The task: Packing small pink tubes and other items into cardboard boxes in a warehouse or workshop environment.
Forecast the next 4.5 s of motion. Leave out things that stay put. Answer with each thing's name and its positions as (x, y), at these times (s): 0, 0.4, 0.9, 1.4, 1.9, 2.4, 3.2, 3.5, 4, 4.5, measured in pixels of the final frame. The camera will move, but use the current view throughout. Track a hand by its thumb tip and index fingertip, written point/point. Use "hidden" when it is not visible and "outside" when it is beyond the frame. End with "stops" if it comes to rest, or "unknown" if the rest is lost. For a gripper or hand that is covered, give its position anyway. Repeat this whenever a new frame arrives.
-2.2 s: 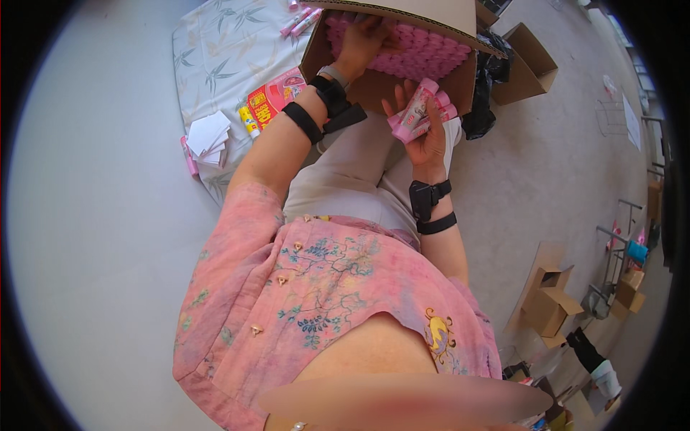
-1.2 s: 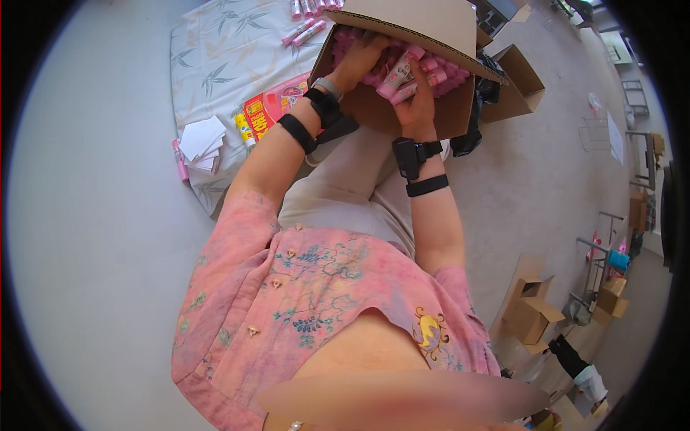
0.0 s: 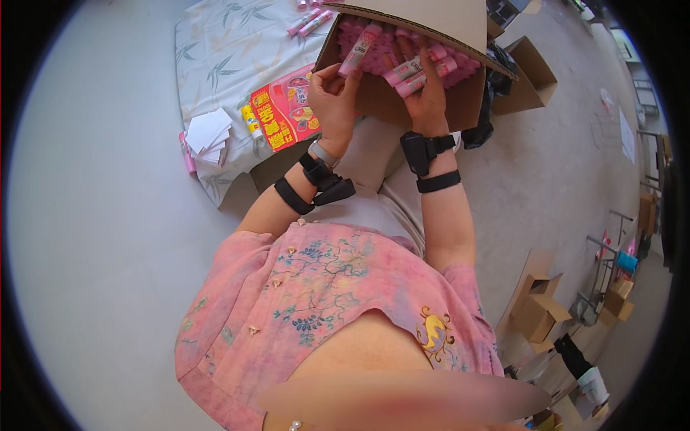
pink tube with label: (359, 50) (370, 47) (385, 33) hidden hidden hidden hidden hidden hidden hidden
pink tube with label: (415, 66) (416, 65) (417, 68) (420, 74) (432, 83) (414, 66) (412, 57) (408, 59) (362, 52) (366, 39)
pink tube with label: (426, 77) (427, 77) (428, 78) (431, 86) (441, 93) (427, 75) (424, 67) (424, 68) (423, 68) hidden
left hand: (356, 72)/(338, 68) (367, 67)/(349, 64) (387, 38)/(372, 25) (389, 38)/(393, 35) (391, 34)/(396, 40) (402, 31)/(411, 40) (393, 76)/(374, 50) (393, 82)/(376, 62) (359, 79)/(351, 67) (370, 48)/(357, 39)
right hand: (423, 54)/(418, 39) (424, 53)/(417, 38) (425, 54)/(418, 38) (429, 62)/(420, 47) (442, 72)/(436, 61) (417, 55)/(412, 46) (413, 45)/(405, 36) (420, 44)/(409, 32) (430, 42)/(403, 30) unknown

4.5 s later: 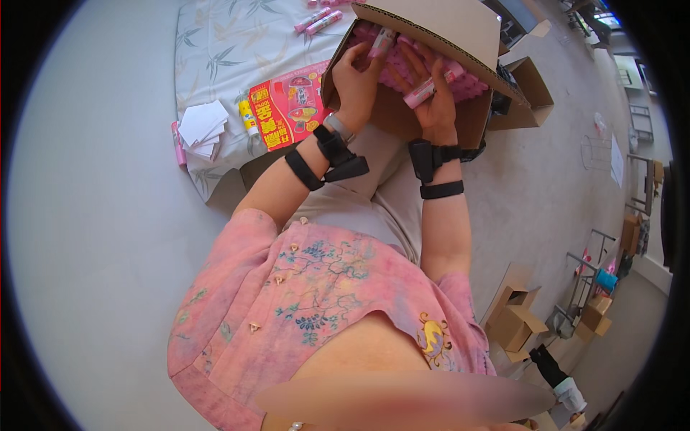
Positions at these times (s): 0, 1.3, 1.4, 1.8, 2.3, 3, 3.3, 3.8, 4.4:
pink tube with label: hidden (434, 89) (423, 88) (417, 74) (418, 72) (366, 61) (368, 52) (373, 39) hidden
left hand: (381, 56)/(369, 45) (397, 45)/(400, 32) (395, 42)/(396, 30) (398, 32)/(403, 39) (396, 85)/(379, 54) (366, 90)/(355, 74) (371, 73)/(359, 60) (378, 42)/(370, 32) (381, 30)/(390, 29)

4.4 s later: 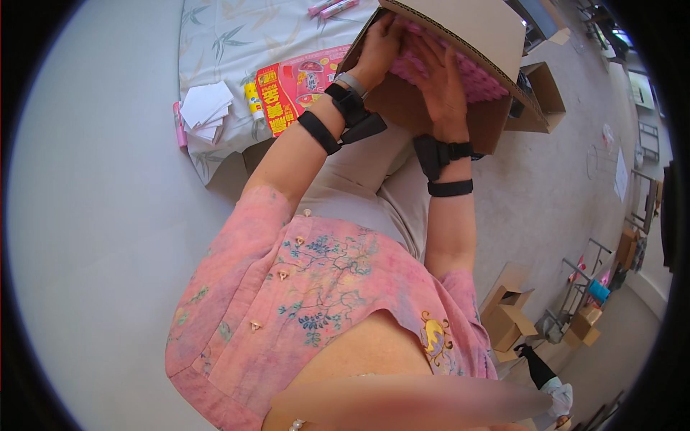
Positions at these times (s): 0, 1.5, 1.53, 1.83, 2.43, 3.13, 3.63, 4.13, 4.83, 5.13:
cardboard box filled with pink tubes: (440, 62) (433, 49) (432, 47) (436, 49) (435, 54) stops
pink tube with label: (339, 8) (339, 8) (339, 5) (343, 9) (316, 33) (379, 44) (383, 41) (382, 43) (383, 28) (383, 28)
left hand: (404, 21)/(414, 21) (334, 14)/(330, 7) (335, 15)/(332, 8) (336, 20)/(333, 13) (296, 58)/(301, 52) (376, 65)/(373, 57) (378, 65)/(373, 55) (379, 61)/(372, 56) (383, 27)/(381, 19) (380, 31)/(379, 20)
right hand: (454, 49)/(426, 32) (427, 60)/(417, 33) (426, 60)/(417, 35) (424, 61)/(415, 36) (428, 46)/(411, 16) stops

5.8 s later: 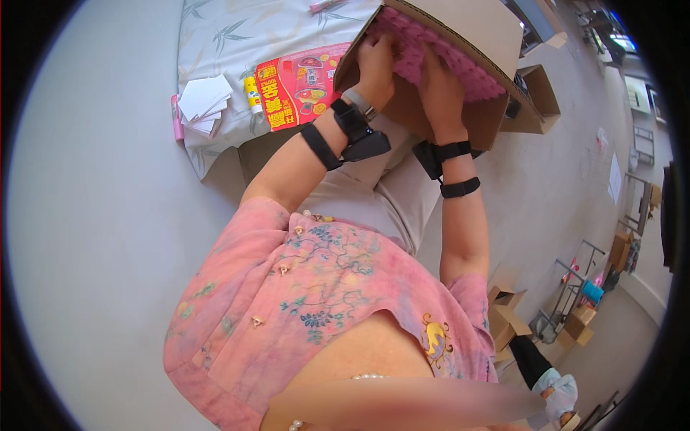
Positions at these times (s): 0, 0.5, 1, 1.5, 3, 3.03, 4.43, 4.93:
cardboard box filled with pink tubes: (437, 59) (436, 59) (433, 56) (425, 57) (425, 55) (425, 55) (469, 3) (462, 11)
left hand: (384, 33)/(388, 33) (400, 31)/(406, 25) (387, 38)/(389, 23) (408, 55)/(415, 36) (344, 59)/(328, 44) (343, 60)/(331, 44) outside outside
right hand: (425, 66)/(419, 40) (423, 46)/(419, 31) (405, 83)/(403, 69) (406, 108)/(404, 90) (445, 134)/(454, 147) (450, 134)/(459, 145) (550, 35)/(545, 37) (539, 24)/(533, 32)

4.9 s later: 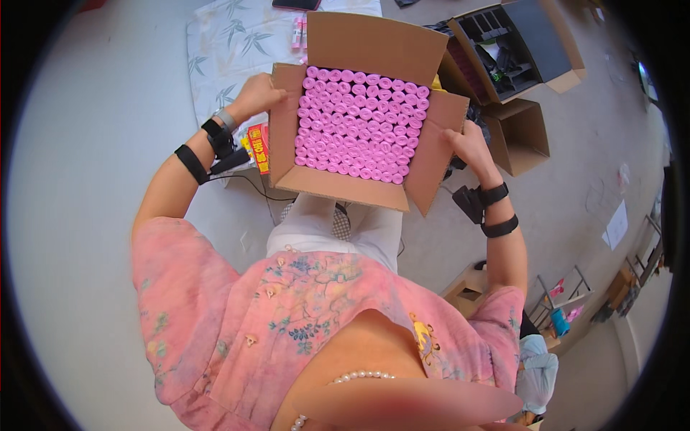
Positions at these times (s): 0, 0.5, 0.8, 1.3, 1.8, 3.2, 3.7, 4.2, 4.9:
left hand: (282, 96)/(275, 98) (389, 127)/(406, 90) (400, 131)/(425, 102) (401, 125)/(424, 102) (344, 92)/(338, 63) (376, 115)/(378, 85) (377, 111)/(378, 81) (271, 115)/(255, 93) (292, 132)/(275, 111)
right hand: (446, 131)/(447, 131) (434, 112)/(437, 123) (436, 116)/(438, 126) (434, 117)/(436, 118) (336, 85)/(338, 55) (387, 99)/(404, 76) (389, 96)/(404, 73) (325, 119)/(326, 88) (327, 121)/(326, 90)

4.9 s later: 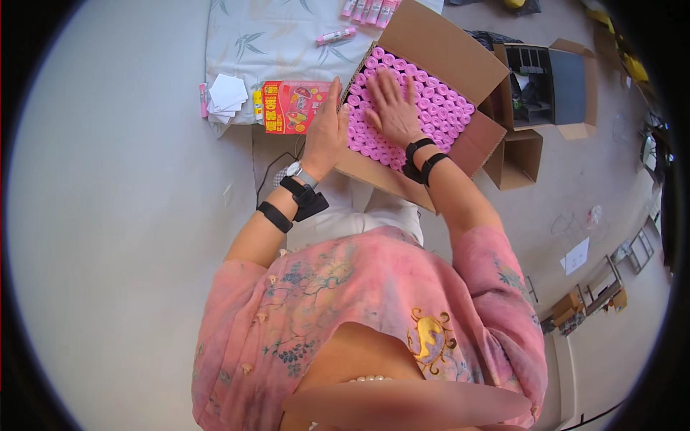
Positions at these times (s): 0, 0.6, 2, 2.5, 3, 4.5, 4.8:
empty cardboard box: (515, 158) (515, 158) (515, 158) (515, 158) (515, 158) (480, 179) (455, 188)
left hand: (349, 108)/(335, 80) (350, 112)/(337, 81) (395, 173)/(414, 179) (389, 168)/(400, 169) (384, 144)/(393, 135) (328, 136)/(327, 129) (325, 129)/(325, 123)
right hand: (372, 102)/(381, 71) (363, 153)/(346, 142) (483, 213)/(495, 202) (471, 206)/(483, 195) (467, 204)/(474, 196) (457, 194)/(454, 190) (433, 202)/(429, 199)

